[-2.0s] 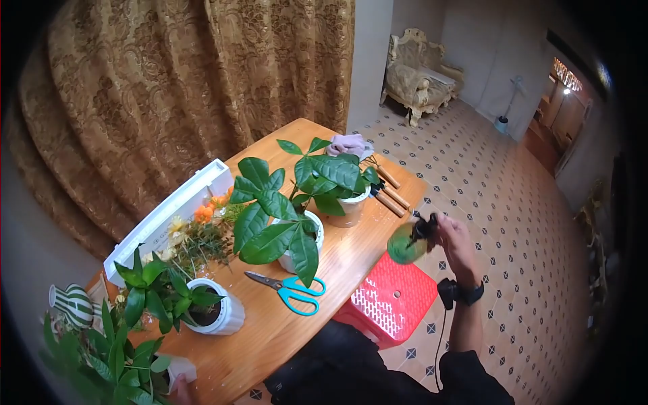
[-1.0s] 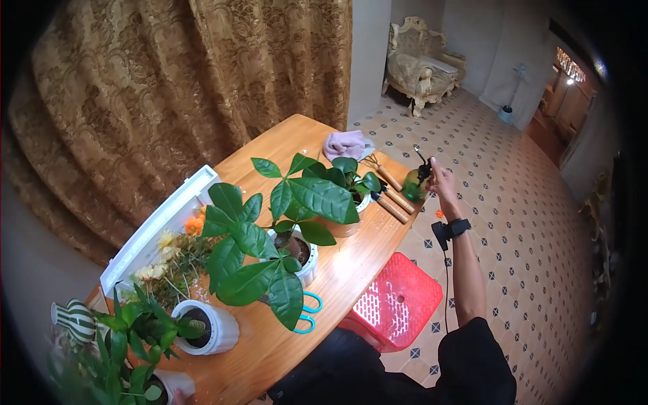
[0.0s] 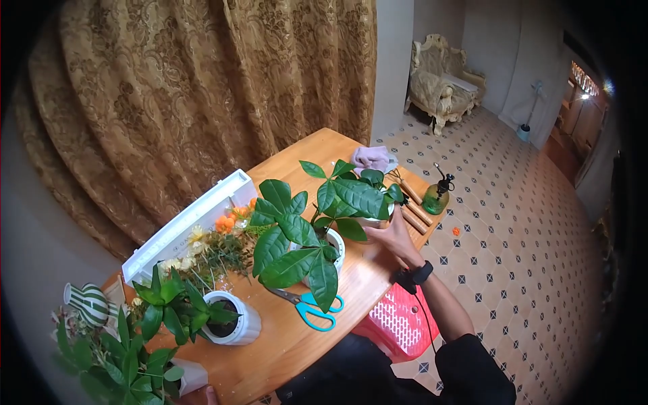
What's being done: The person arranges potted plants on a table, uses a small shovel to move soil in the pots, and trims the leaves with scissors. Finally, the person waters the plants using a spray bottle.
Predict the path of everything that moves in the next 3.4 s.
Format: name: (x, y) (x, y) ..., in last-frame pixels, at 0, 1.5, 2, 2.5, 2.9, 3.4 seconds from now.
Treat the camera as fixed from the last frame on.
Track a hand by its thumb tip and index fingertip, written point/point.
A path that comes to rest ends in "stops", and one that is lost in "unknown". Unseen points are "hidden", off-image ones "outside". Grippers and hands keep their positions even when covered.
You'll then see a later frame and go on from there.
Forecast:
small round-leaved plant in white pot: (375, 210) hidden hidden (337, 124) stops
bushy money tree in smooth white pot: (152, 373) hidden (126, 354) (139, 365) (149, 373) (148, 368)

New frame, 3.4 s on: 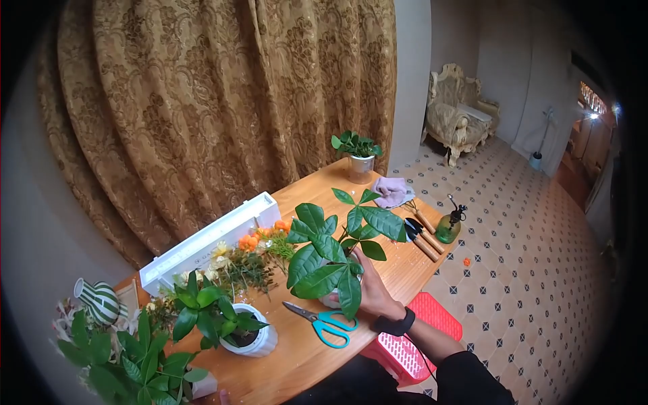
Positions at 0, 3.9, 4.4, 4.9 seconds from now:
thick-trunk money tree in ribbed white pot: (338, 265) hidden (344, 165) (344, 165)

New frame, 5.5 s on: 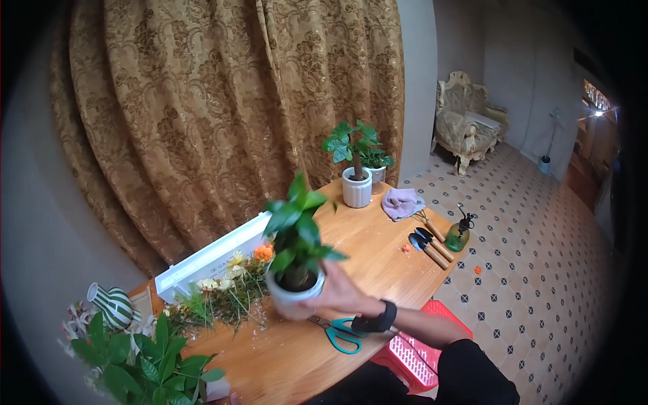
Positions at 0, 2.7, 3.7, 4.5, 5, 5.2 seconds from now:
dracaena in ribbed white pot: (297, 271) (327, 189) (343, 190) stops
bushy money tree in smooth white pot: hidden hidden (173, 360) (323, 209) (321, 198) (319, 198)
right hand: (301, 305)/(298, 260) (327, 215)/(346, 186) (364, 305)/(361, 276) (383, 321)/(378, 307) stops

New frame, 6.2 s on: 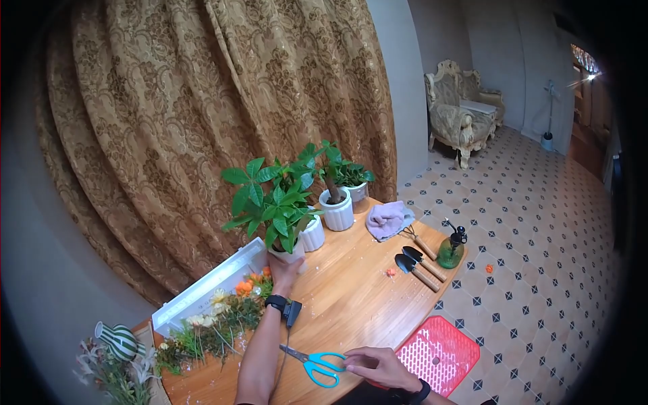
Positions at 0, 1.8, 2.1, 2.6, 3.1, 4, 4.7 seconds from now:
left hand: (303, 258)/(275, 245) (298, 255)/(275, 241) (303, 254)/(277, 240) (299, 249)/(272, 238) (296, 258)/(267, 247) (198, 393)/(193, 387) (190, 360)/(183, 361)

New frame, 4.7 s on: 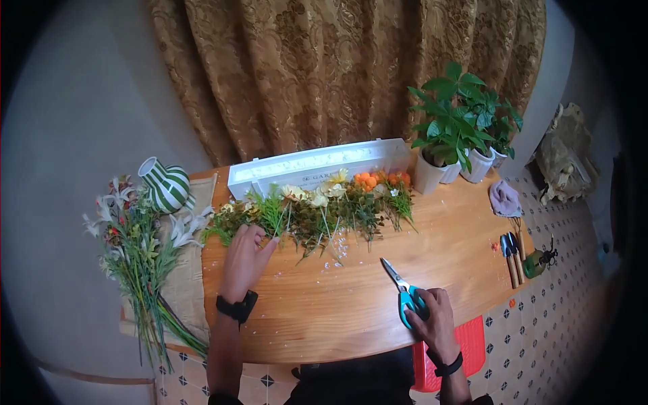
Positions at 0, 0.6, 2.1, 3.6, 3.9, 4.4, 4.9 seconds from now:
left hand: (274, 241)/(261, 239) (288, 237)/(267, 238) (289, 265)/(278, 275) (363, 339)/(366, 304) (350, 316)/(349, 300) (337, 270)/(334, 261) (328, 176)/(318, 146)
right hand: (411, 313)/(421, 293) (416, 305)/(425, 285) (406, 382)/(406, 383) (417, 353)/(423, 328) (436, 393)/(435, 392) (406, 380)/(404, 382) (402, 382)/(409, 376)

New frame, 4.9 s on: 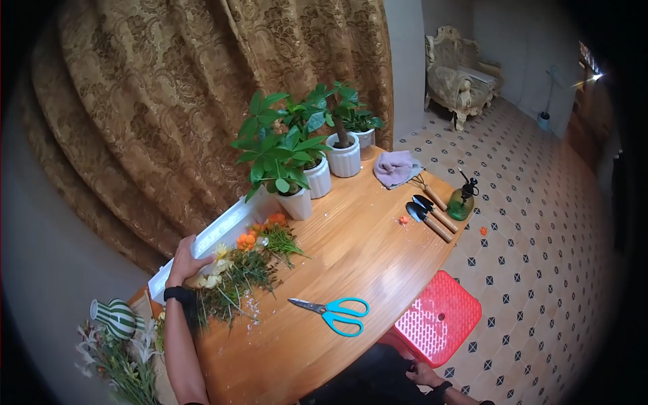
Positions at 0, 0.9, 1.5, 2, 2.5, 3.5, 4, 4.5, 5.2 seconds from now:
dracaena in ribbed white pot: (315, 167) (315, 167) (315, 167) (315, 167) (315, 167) (301, 162) stops
bushy money tree in smooth white pot: (286, 176) (286, 176) (287, 176) (276, 176) (269, 177) (262, 177) stops
long white planter box: (215, 241) (206, 250) (197, 254) (197, 251) (197, 251) (197, 251) (197, 251) (193, 257) (201, 255)
left hand: (210, 257)/(192, 236) (196, 278)/(184, 249) (269, 207)/(260, 188) (291, 203)/(281, 184) (282, 201)/(270, 182) (276, 199)/(268, 189) (277, 200)/(265, 186) (262, 216)/(241, 186) (204, 276)/(180, 252)
right hand: (404, 374)/(409, 365) (418, 343)/(416, 337) (299, 218)/(307, 193) (289, 214)/(297, 195) (285, 215)/(293, 198) (303, 184)/(314, 159) (304, 187)/(315, 162) (317, 201)/(331, 171) (334, 241)/(337, 220)

